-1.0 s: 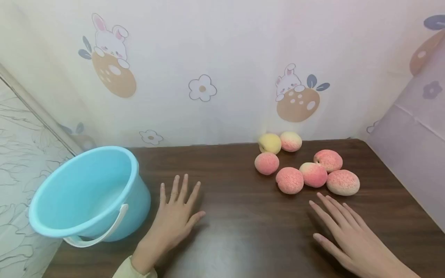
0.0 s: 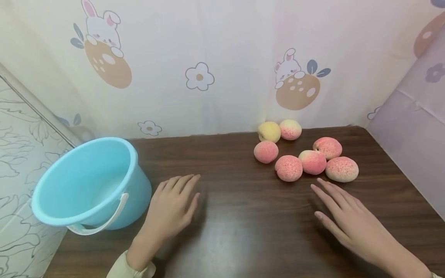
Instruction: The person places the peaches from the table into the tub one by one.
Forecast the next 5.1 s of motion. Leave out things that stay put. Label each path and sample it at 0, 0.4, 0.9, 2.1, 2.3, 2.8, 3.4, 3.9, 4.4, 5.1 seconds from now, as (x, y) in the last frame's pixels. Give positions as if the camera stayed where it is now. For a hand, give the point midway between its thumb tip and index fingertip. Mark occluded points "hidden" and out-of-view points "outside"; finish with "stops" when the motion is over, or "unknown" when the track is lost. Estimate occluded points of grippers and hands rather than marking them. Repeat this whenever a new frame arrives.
light blue plastic bucket: (93, 185) (93, 185) (93, 185) (93, 185) (93, 185) (94, 186) (96, 185) (106, 185) (123, 186) (146, 189)
left hand: (204, 186) (191, 184) (151, 177) (59, 184) (52, 185) (41, 187) (45, 185) (56, 181) (75, 177) (105, 168)
right hand: (321, 201) (318, 194) (310, 185) (304, 176) (304, 175) (301, 173) (295, 169) (292, 168) (290, 168) (287, 168)

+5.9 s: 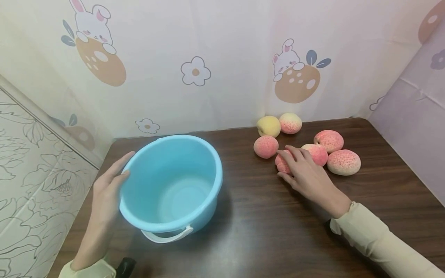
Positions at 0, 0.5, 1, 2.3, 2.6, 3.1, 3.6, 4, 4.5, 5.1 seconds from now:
light blue plastic bucket: (171, 186) (183, 185) stops
speckled pink peach: (287, 162) (286, 164) (281, 161) (240, 129) (223, 127) (194, 141) (180, 165) (184, 182) (194, 189) (206, 197)
left hand: (133, 160) (145, 158) stops
right hand: (287, 163) (285, 165) (281, 161) (238, 131) (220, 130) (192, 145) (182, 172) (184, 188) (198, 202) (209, 202)

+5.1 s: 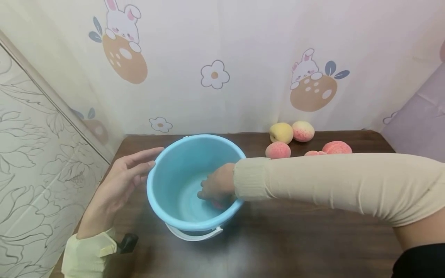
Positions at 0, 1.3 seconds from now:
right hand: (222, 203) (205, 171)

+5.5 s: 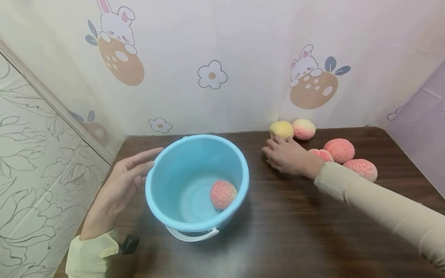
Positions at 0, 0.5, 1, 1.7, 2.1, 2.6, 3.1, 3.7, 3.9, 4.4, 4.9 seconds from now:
small pink peach: hidden hidden (274, 158) (274, 152) (269, 143) (263, 136) (252, 132) (229, 140) (223, 142) (207, 154) (197, 178)
right hand: (274, 157) (273, 158) (274, 161) (271, 154) (267, 147) (261, 139) (246, 136) (226, 145) (221, 146) (205, 155) (193, 182)

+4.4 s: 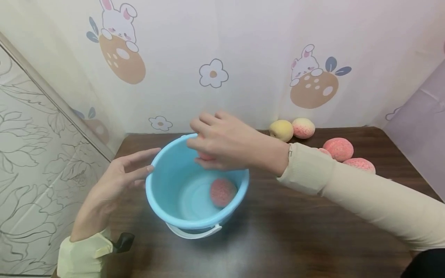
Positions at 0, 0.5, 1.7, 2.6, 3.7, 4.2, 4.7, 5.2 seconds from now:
small pink peach: (208, 153) (198, 176) (196, 205) hidden (199, 205) stops
right hand: (206, 154) (195, 180) (194, 215) (197, 218) (200, 211) (202, 197) (215, 161) (231, 141)

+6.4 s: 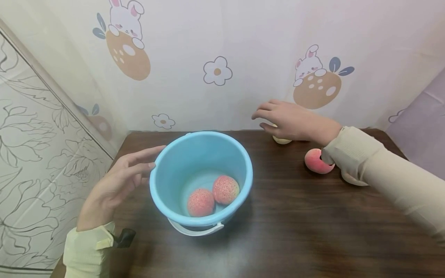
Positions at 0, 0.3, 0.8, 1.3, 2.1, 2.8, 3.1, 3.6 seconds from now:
yellow peach: (282, 135) (282, 135) (282, 135) (282, 135) (281, 133) (280, 134) (277, 134) (271, 133)
right hand: (264, 124) (269, 124) (273, 127) (276, 128) (280, 128) (277, 131) (275, 133) (269, 133)

